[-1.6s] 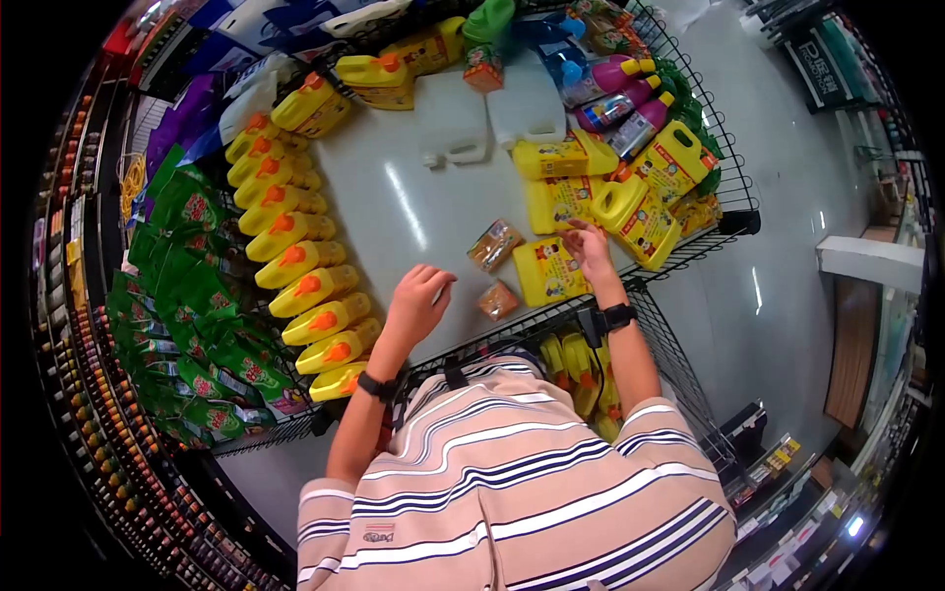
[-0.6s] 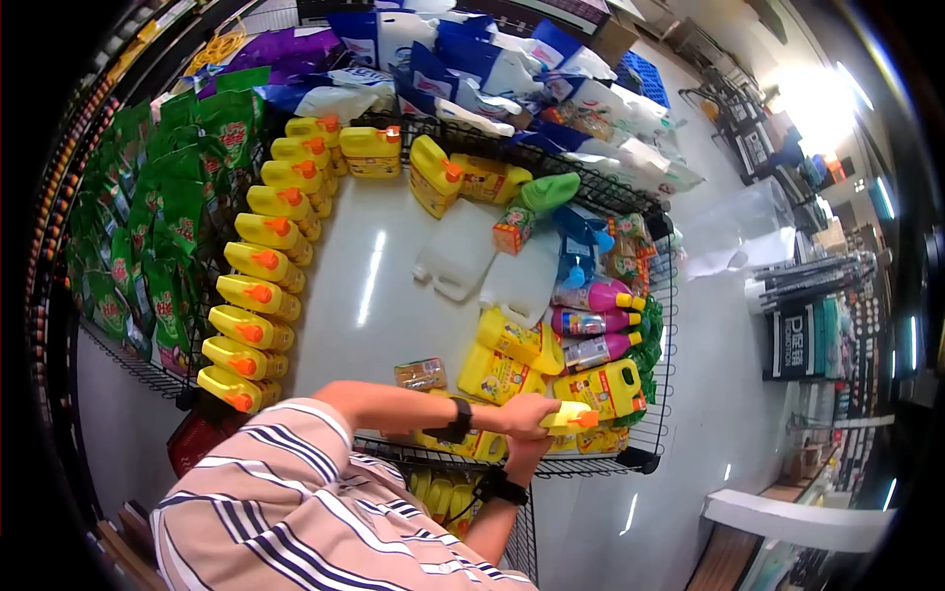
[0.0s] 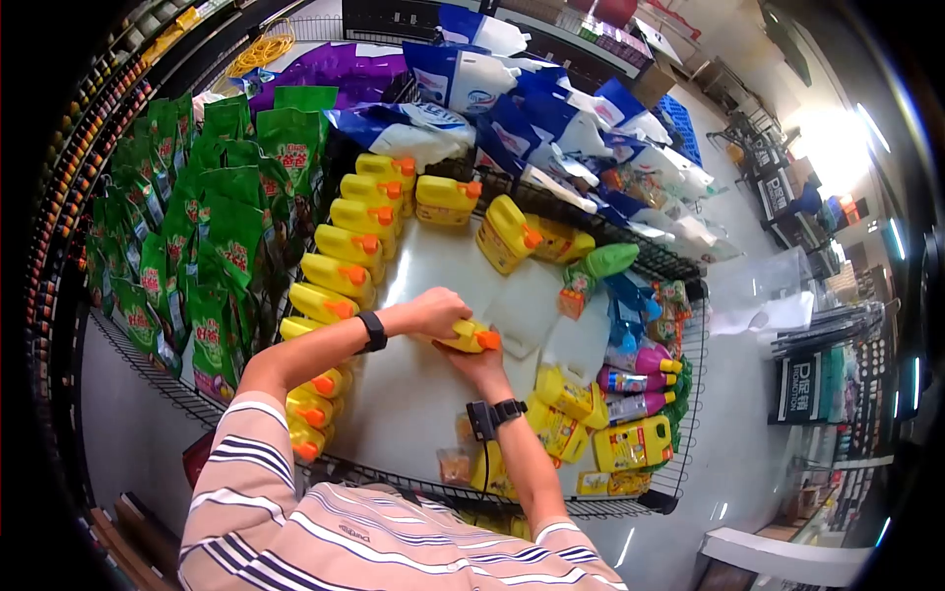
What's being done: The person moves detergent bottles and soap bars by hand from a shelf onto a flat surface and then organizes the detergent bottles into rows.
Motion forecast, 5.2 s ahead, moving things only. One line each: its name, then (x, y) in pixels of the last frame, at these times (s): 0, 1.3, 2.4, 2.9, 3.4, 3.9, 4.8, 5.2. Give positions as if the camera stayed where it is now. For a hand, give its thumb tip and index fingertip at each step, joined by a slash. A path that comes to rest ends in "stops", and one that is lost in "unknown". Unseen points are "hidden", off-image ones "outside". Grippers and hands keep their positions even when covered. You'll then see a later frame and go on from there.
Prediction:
yellow detergent jug with orange cap: (467, 337) (435, 211) stops
yellow detergent jug with orange cap: (506, 235) (515, 241) (426, 253) (430, 240) stops
yellow detergent jug with orange cap: (558, 241) (558, 241) (558, 241) (558, 241) (558, 241) (553, 245) (427, 372) (416, 337)
left hand: (459, 330)/(460, 317) (496, 222)/(518, 207) (413, 240)/(418, 229) (423, 234)/(433, 219) (526, 246)/(544, 229) (531, 253)/(532, 230) (471, 346)/(461, 324) (434, 321)/(444, 301)
right hand: (488, 319)/(460, 310) (529, 266)/(505, 270) (454, 254)/(436, 244) (462, 250)/(445, 241) (462, 318)/(454, 314) (468, 315)/(457, 311) (447, 363)/(418, 365) (455, 346)/(421, 337)

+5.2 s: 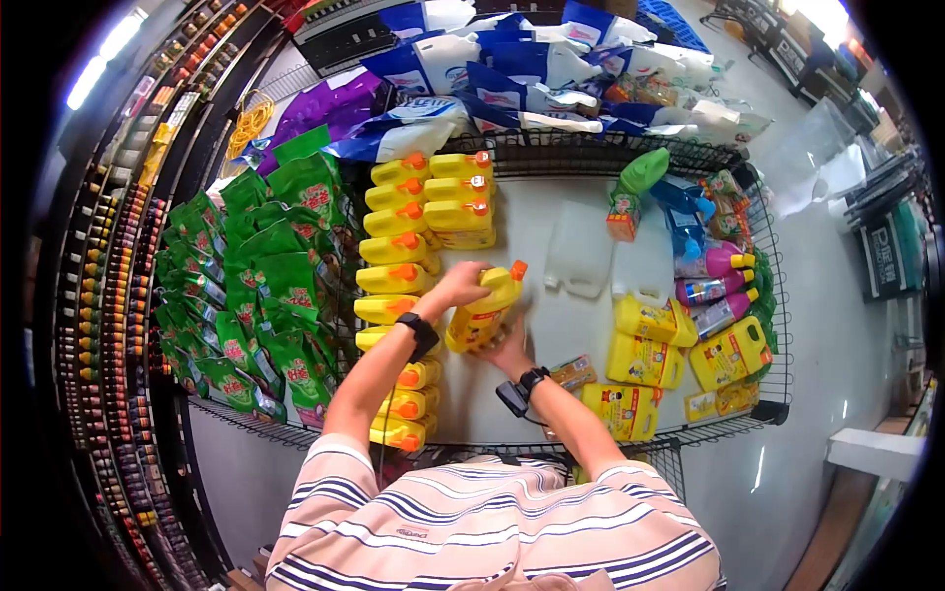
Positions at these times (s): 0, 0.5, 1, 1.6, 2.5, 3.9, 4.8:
yellow detergent jug with orange cap: (483, 309) (458, 253) (460, 244) stops
yellow detergent jug with orange cap: (622, 412) (622, 412) (622, 412) (622, 412) (620, 411) (566, 361) (468, 285)
left hand: (489, 287)/(493, 266) (432, 251)/(443, 235) (441, 258)/(451, 228) (585, 361)/(599, 345) (643, 427)/(649, 422) (551, 396)/(549, 372) (455, 286)/(461, 278)
right hand: (519, 305)/(487, 307) (497, 251)/(470, 243) (464, 259)/(481, 234) (684, 343)/(674, 344) (631, 439)/(615, 432) (561, 341)/(540, 340) (486, 270)/(468, 273)

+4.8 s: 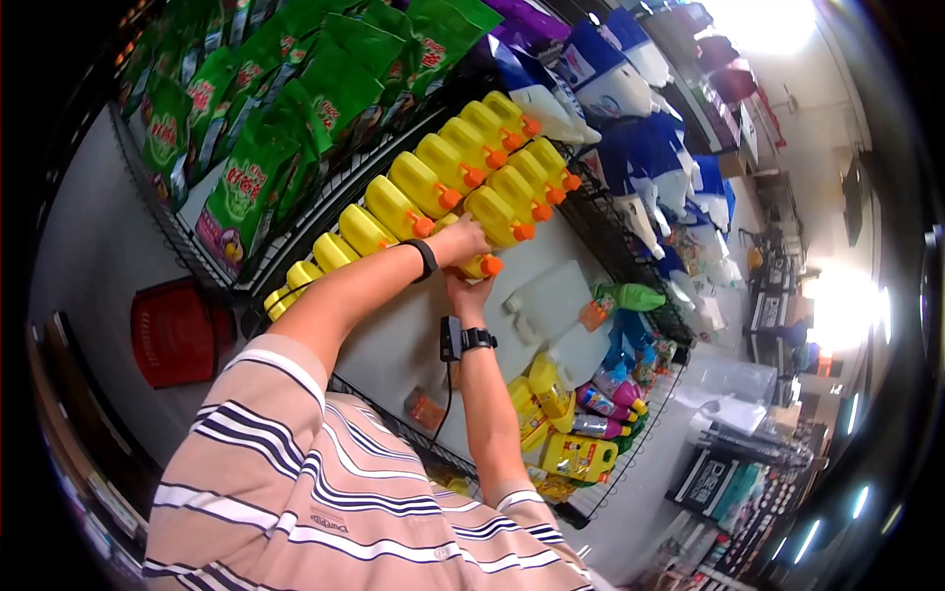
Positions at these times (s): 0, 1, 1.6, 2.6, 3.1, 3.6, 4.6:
yellow detergent jug with orange cap: (527, 414) (527, 414) (527, 414) (512, 410) (482, 390) (442, 303) (453, 267)
orange wrapped soap bar: hidden (480, 390) (489, 434) hidden hidden hidden hidden
left hand: (469, 249)/(478, 247) (460, 245)/(497, 233) (478, 333)/(513, 322) (510, 451)/(520, 439) (486, 397)/(496, 389) (441, 307)/(447, 300) (471, 339)/(505, 308)
right hand: (497, 260)/(476, 244) (441, 401)/(458, 373) (478, 446)/(480, 438) (529, 438)/(508, 426) (516, 408)/(486, 396) (460, 310)/(446, 293) (530, 365)/(530, 364)

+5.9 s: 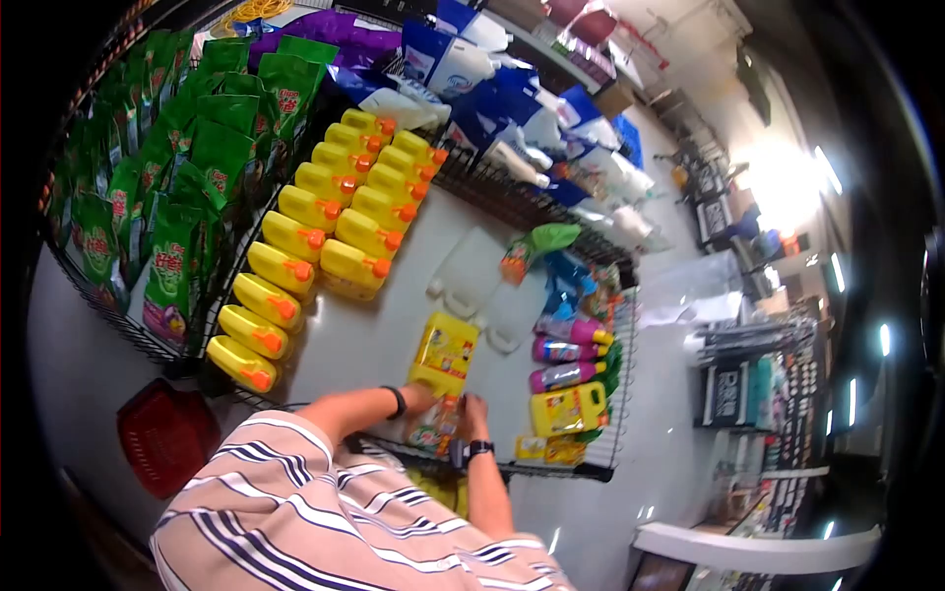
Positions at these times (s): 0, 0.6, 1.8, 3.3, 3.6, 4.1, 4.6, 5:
yellow detergent jug with orange cap: (443, 356) (412, 353) (347, 295) stops
yellow detergent jug with orange cap: (569, 409) (569, 409) (569, 409) (422, 362) (380, 361) (363, 349) (333, 331) (339, 336)
left hand: (427, 401)/(433, 392) (392, 375)/(397, 368) (325, 297)/(338, 274) (422, 385)/(440, 355) (358, 365)/(368, 343) (342, 359)/(350, 342) (310, 331)/(326, 310) (314, 348)/(327, 322)
right hand: (459, 387)/(454, 389) (433, 355)/(412, 353) (497, 398)/(491, 403) (431, 364)/(434, 359) (376, 367)/(386, 349) (396, 344)/(364, 334) (358, 333)/(340, 322) (475, 422)/(464, 410)

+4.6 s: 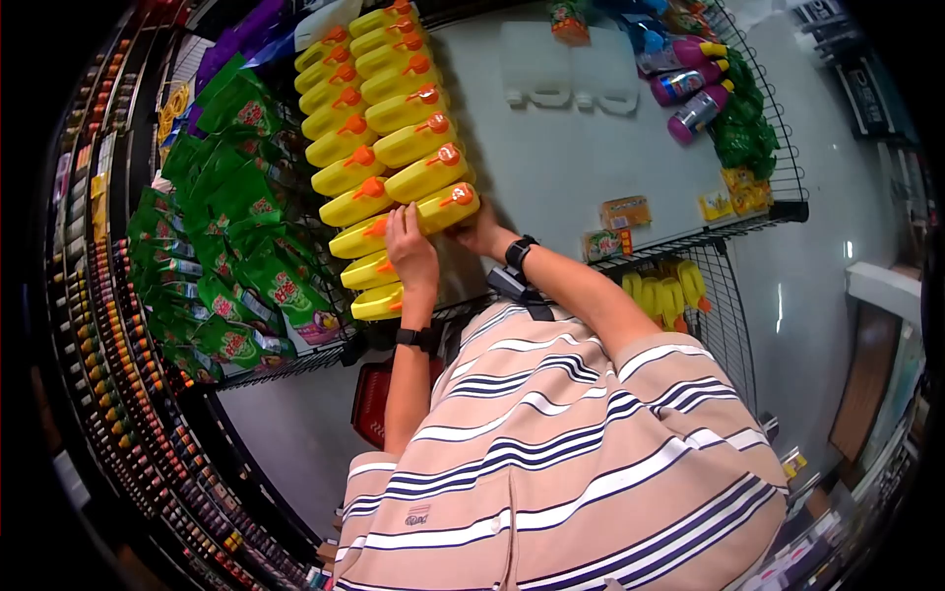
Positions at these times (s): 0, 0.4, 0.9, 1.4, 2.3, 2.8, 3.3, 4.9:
yellow detergent jug with orange cap: (443, 210) (441, 212) (420, 221) (427, 218) (441, 206) (441, 206) (441, 206) (478, 219)
translucent white detergent jug: (604, 72) (604, 72) (604, 72) (604, 72) (604, 72) (627, 119) (696, 177) (700, 191)
translucent white detergent jug: (536, 64) (536, 64) (536, 64) (536, 64) (536, 64) (535, 66) (556, 110) (639, 153)
left hand: (417, 228)/(413, 201) (430, 239)/(419, 210) (401, 258)/(390, 241) (365, 267)/(345, 248) (535, 166)/(534, 147) (552, 114)/(550, 94) (578, 131)/(577, 121) (485, 232)/(462, 221)
right hand: (471, 192)/(450, 197) (636, 204)/(618, 197) (651, 309)/(648, 301) (423, 226)/(411, 209) (610, 122)/(609, 100) (638, 156)/(641, 145) (710, 173)/(722, 175) (487, 203)/(473, 202)

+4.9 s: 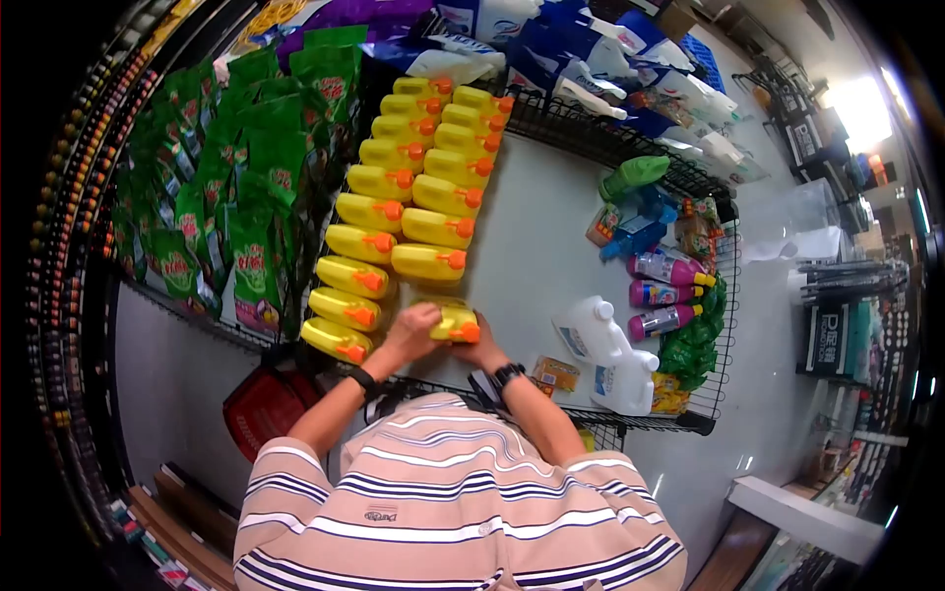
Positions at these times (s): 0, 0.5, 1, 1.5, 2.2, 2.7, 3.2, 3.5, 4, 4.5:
yellow detergent jug with orange cap: (447, 322) (538, 245) (550, 122) (537, 122) stops
yellow detergent jug with orange cap: (353, 276) (353, 276) hidden hidden (358, 281) (487, 331) (518, 215) (527, 145) stops
left hand: (449, 337)/(438, 319) (528, 240)/(534, 222) (543, 110)/(550, 98) (474, 212)/(485, 185) (376, 293)/(371, 283) (500, 338)/(503, 333) (533, 214)/(545, 207) (538, 143)/(552, 129) (426, 257)/(430, 226) (347, 324)/(342, 306)
right hand: (462, 314)/(450, 305) (547, 239)/(530, 225) (560, 131)/(541, 122) (505, 280)/(489, 286) (391, 296)/(368, 316) (516, 327)/(483, 314) (553, 218)/(530, 200) (562, 155)/(533, 140) (526, 232)/(502, 226) (408, 321)/(396, 335)

